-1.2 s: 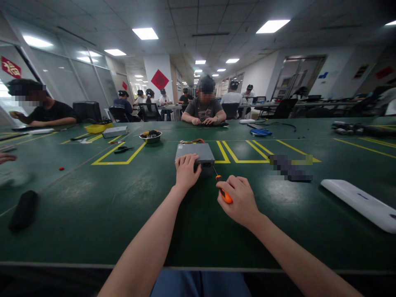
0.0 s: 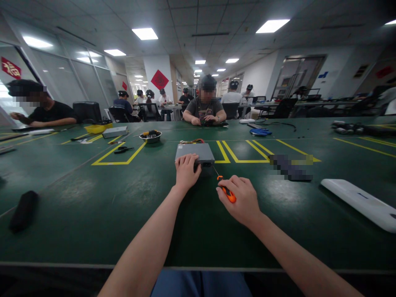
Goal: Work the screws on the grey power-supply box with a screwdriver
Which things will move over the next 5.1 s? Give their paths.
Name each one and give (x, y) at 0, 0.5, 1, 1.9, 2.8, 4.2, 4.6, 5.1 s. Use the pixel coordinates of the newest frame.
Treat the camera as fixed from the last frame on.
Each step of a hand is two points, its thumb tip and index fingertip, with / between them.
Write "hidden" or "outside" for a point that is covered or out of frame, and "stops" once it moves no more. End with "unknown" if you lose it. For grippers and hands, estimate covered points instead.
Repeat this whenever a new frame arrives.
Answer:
orange and black screwdriver: (225, 186) (225, 186) (225, 186) (225, 185) (216, 189) (212, 189) stops
right hand: (220, 189)/(219, 185) (221, 188)/(220, 185) (221, 188)/(220, 183) (221, 187)/(221, 182) (216, 193)/(214, 188) (210, 194)/(208, 188) stops

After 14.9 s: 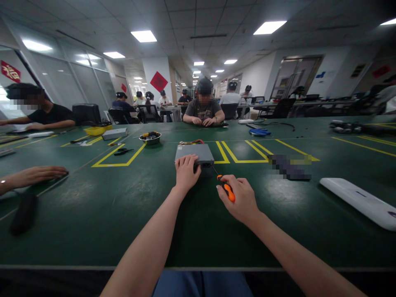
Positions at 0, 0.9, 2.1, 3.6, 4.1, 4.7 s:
orange and black screwdriver: (224, 186) (224, 185) (224, 187) (213, 188) stops
right hand: (219, 188)/(220, 184) (220, 188)/(220, 182) (220, 189)/(220, 185) (211, 192)/(210, 188) (210, 194)/(209, 188) (211, 196)/(208, 190)

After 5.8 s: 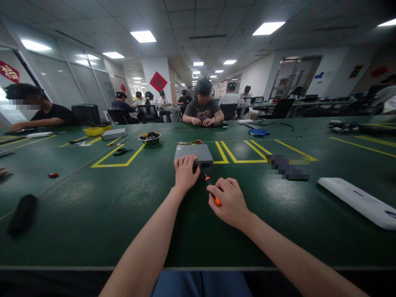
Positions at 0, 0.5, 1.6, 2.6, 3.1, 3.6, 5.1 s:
orange and black screwdriver: (211, 188) (211, 189) (211, 190) (221, 187) stops
right hand: (210, 195)/(208, 190) (209, 194)/(208, 190) (212, 197)/(207, 191) (218, 191)/(216, 187) stops

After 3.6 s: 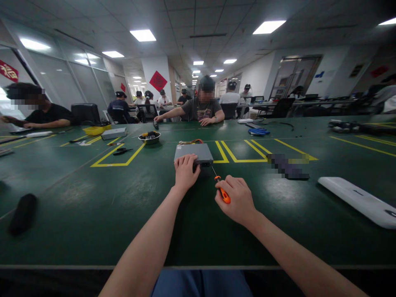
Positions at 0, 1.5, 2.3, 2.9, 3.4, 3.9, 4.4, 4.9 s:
right hand: (218, 191)/(217, 189) (218, 192)/(216, 187) (219, 189)/(219, 185) (218, 190)/(217, 186) (219, 188)/(218, 184) stops

